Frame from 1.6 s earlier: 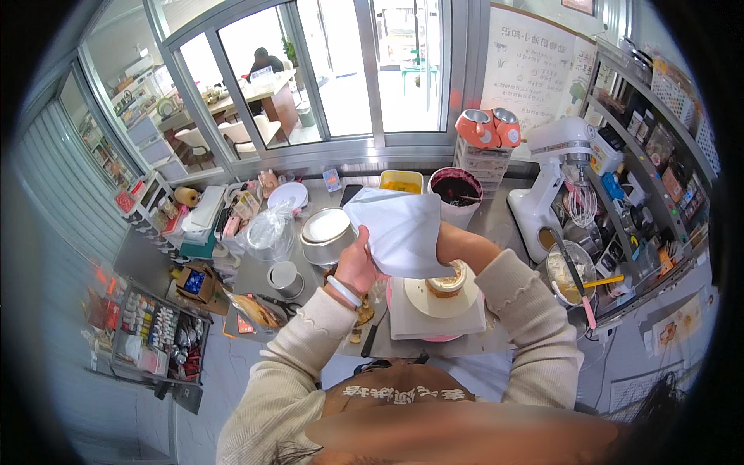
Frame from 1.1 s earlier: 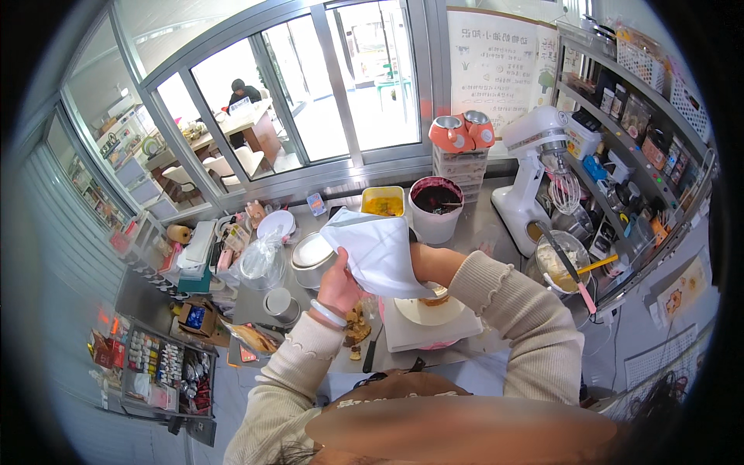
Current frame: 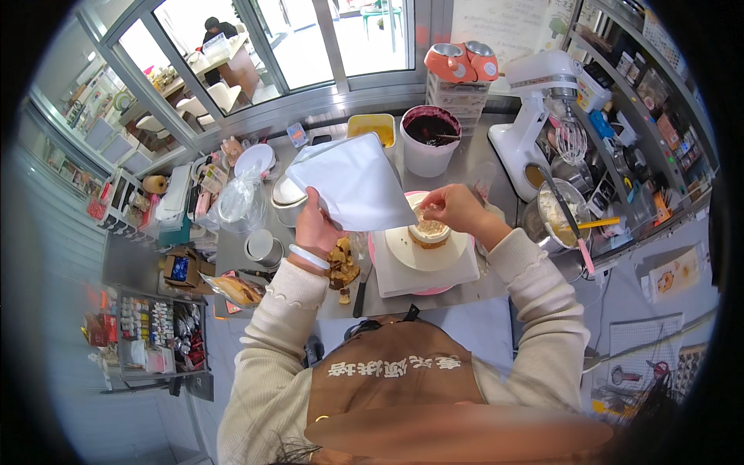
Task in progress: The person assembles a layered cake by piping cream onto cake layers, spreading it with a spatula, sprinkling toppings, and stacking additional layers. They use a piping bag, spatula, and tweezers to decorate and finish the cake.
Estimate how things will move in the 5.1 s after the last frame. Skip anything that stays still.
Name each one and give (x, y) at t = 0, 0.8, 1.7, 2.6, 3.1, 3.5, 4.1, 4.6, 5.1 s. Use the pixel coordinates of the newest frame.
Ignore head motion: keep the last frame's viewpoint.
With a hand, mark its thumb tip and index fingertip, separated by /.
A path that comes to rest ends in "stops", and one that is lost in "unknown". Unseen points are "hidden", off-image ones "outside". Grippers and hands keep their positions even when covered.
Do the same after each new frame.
white foil topping pouch: (352, 183) (334, 189) (373, 181) (383, 186) (370, 188) (330, 195) (316, 201) (319, 204) (313, 214)
left hand: (310, 187)/(330, 184) (293, 197)/(317, 190) (329, 187)/(354, 181) (336, 183)/(360, 180) (325, 192)/(347, 188) (291, 204)/(314, 195) (275, 211)/(298, 199) (280, 213)/(304, 202) (276, 225)/(299, 213)
right hand: (425, 216)/(422, 208) (436, 220)/(425, 219) (408, 190)/(400, 184) (386, 190)/(379, 186) (420, 182)/(417, 179) (428, 224)/(426, 215) (437, 220)/(430, 218) stops

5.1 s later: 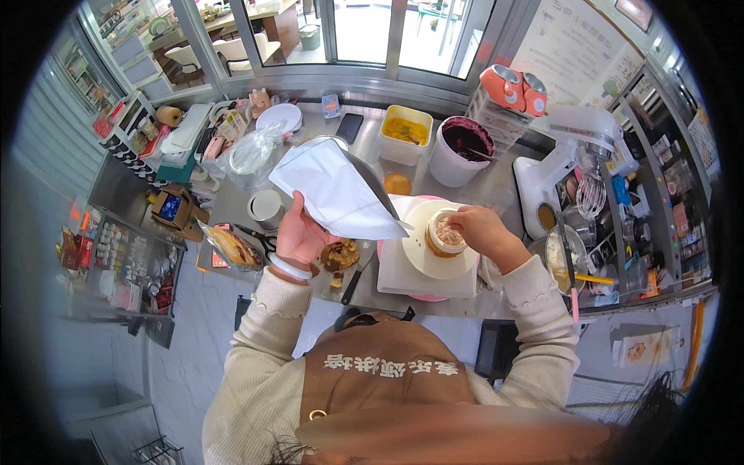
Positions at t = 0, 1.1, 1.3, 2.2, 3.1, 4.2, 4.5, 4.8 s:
white foil topping pouch: (337, 189) (318, 209) (315, 210) (306, 219) (268, 212) (215, 189) (226, 189) (240, 190)
left hand: (296, 191)/(322, 184) (277, 217)/(302, 208) (277, 219)/(303, 208) (302, 241)/(298, 237) (271, 217)/(271, 216) (193, 176)/(183, 172) (209, 182)/(198, 179) (223, 186)/(213, 187)
right hand: (453, 227)/(453, 226) (457, 228)/(456, 223) (458, 226)/(456, 221) (335, 219)/(340, 216) (290, 231)/(295, 230) (279, 223)/(285, 212) (298, 247)/(308, 252) (314, 267)/(312, 255)

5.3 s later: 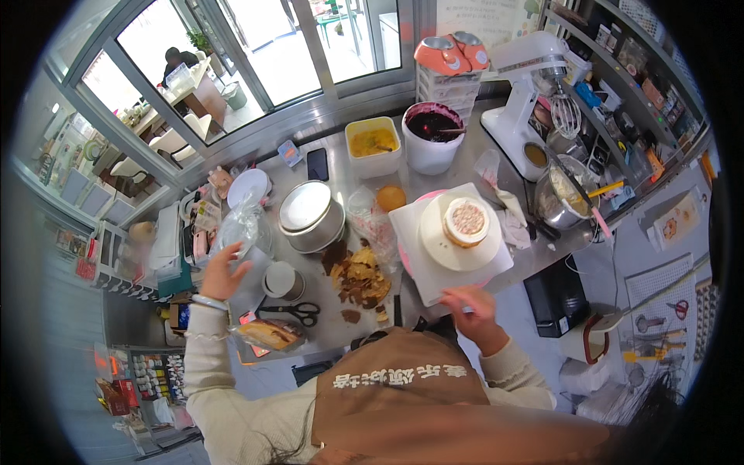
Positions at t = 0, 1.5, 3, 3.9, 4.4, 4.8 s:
small round sponge cake layer: (391, 198) (392, 198) (397, 308) (473, 294) (530, 271) (541, 239)
piping bag of white cream: (509, 215) (607, 193) (482, 326) (510, 222) (528, 226) (528, 226)
left hand: (250, 269)/(242, 248) (395, 209)/(390, 188) (359, 294)/(385, 261) (427, 275)/(461, 252) (497, 246)/(525, 238) (513, 219)/(536, 212)
right hand: (447, 298)/(445, 294) (629, 202)/(618, 195) (487, 301)/(479, 293) (504, 199)/(510, 207) (565, 190)/(565, 180) (584, 209)/(583, 195)

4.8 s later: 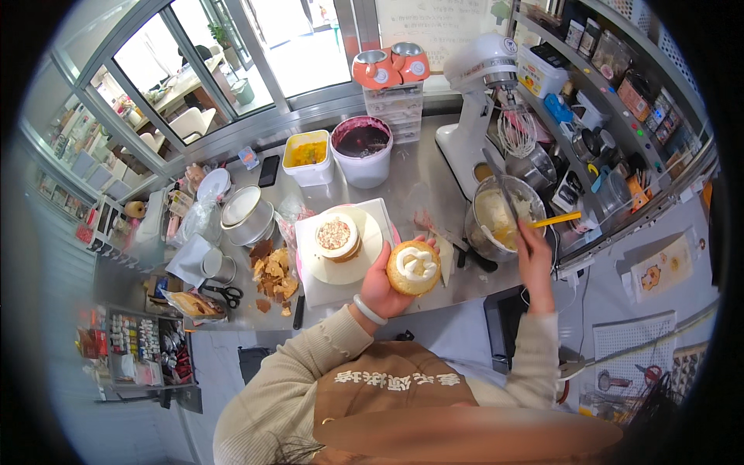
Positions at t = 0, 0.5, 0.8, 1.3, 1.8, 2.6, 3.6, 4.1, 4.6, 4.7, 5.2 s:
small round sponge cake layer: (414, 267) (429, 252) (426, 249) (427, 252) (423, 241) (410, 271) (295, 255) (319, 202) (337, 229) stops
pink-handled metal spatula: (511, 209) (482, 275) (475, 296) (493, 277) (489, 304) (511, 303) (518, 211) (522, 215) stops
left hand: (387, 241)/(425, 237) (407, 229)/(442, 221) (407, 227)/(441, 218) (408, 226)/(443, 220) (401, 218)/(431, 208) (400, 248)/(434, 242) (271, 249)/(297, 231) (319, 199)/(322, 191) (357, 247)/(350, 212) (360, 251)/(351, 212) (339, 277)/(350, 235)
right hand: (514, 241)/(514, 223) (495, 303)/(491, 284) (496, 322)/(491, 305) (513, 306)/(505, 286) (504, 326)/(504, 310) (514, 321)/(519, 307) (515, 217)/(514, 200) (492, 247)/(498, 223) (480, 265)/(488, 241) (478, 267)/(486, 243) (494, 258)/(502, 240)

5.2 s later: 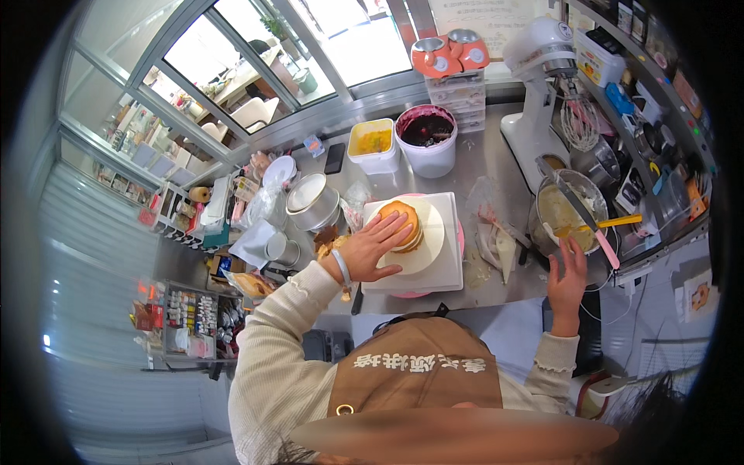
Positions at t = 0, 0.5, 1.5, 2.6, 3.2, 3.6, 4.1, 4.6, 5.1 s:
small round sponge cake layer: (399, 220) (405, 217) (436, 216) (445, 205) stops
pink-handled metal spatula: (585, 215) (583, 216) (596, 187) (367, 196) (397, 196) (399, 197) (403, 200) (405, 197) (409, 199)
small cream-filled layered cake: (403, 232) (403, 232) (403, 232) (407, 228) (413, 224) (414, 222) (415, 220) (420, 218) (424, 219)
left hand: (399, 267)/(413, 226) (398, 248)/(420, 224) (372, 285)/(390, 280) (368, 283)/(398, 277) (362, 282)/(396, 276) (358, 281)/(390, 272) (359, 279)/(391, 275) (361, 277)/(393, 275) (355, 277)/(384, 272)
right hand: (554, 258)/(563, 239) (573, 238)/(578, 222) (596, 200)/(593, 182) (377, 211)/(353, 213) (401, 212)/(381, 211) (400, 221)/(384, 213) (400, 224)/(389, 217) stops

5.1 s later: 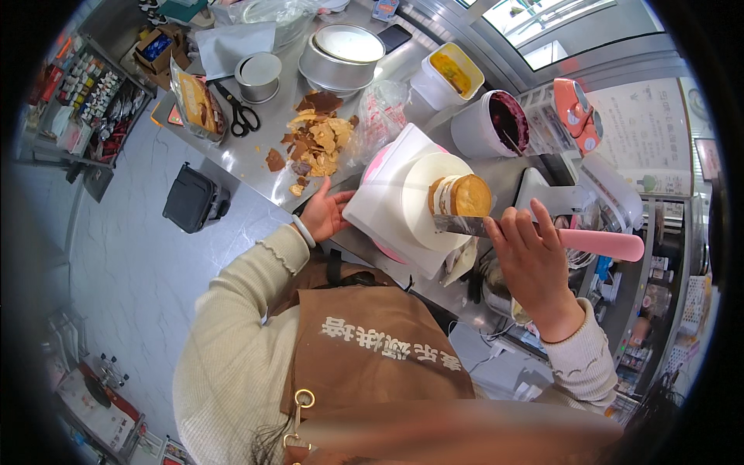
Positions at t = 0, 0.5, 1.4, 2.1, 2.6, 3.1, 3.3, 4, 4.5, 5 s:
pink-handled metal spatula: (537, 234) (536, 235) (535, 238) (537, 240) (553, 258) (500, 246) (492, 250) (519, 305) (479, 322) (470, 324)
left hand: (325, 175)/(359, 196) (332, 175)/(362, 202) (329, 174)/(362, 195) (331, 176)/(362, 200) (326, 169)/(356, 190) (431, 214)/(449, 143) (444, 222)/(469, 148) (438, 221)/(476, 154) (440, 224)/(478, 156) (405, 187)/(420, 162)

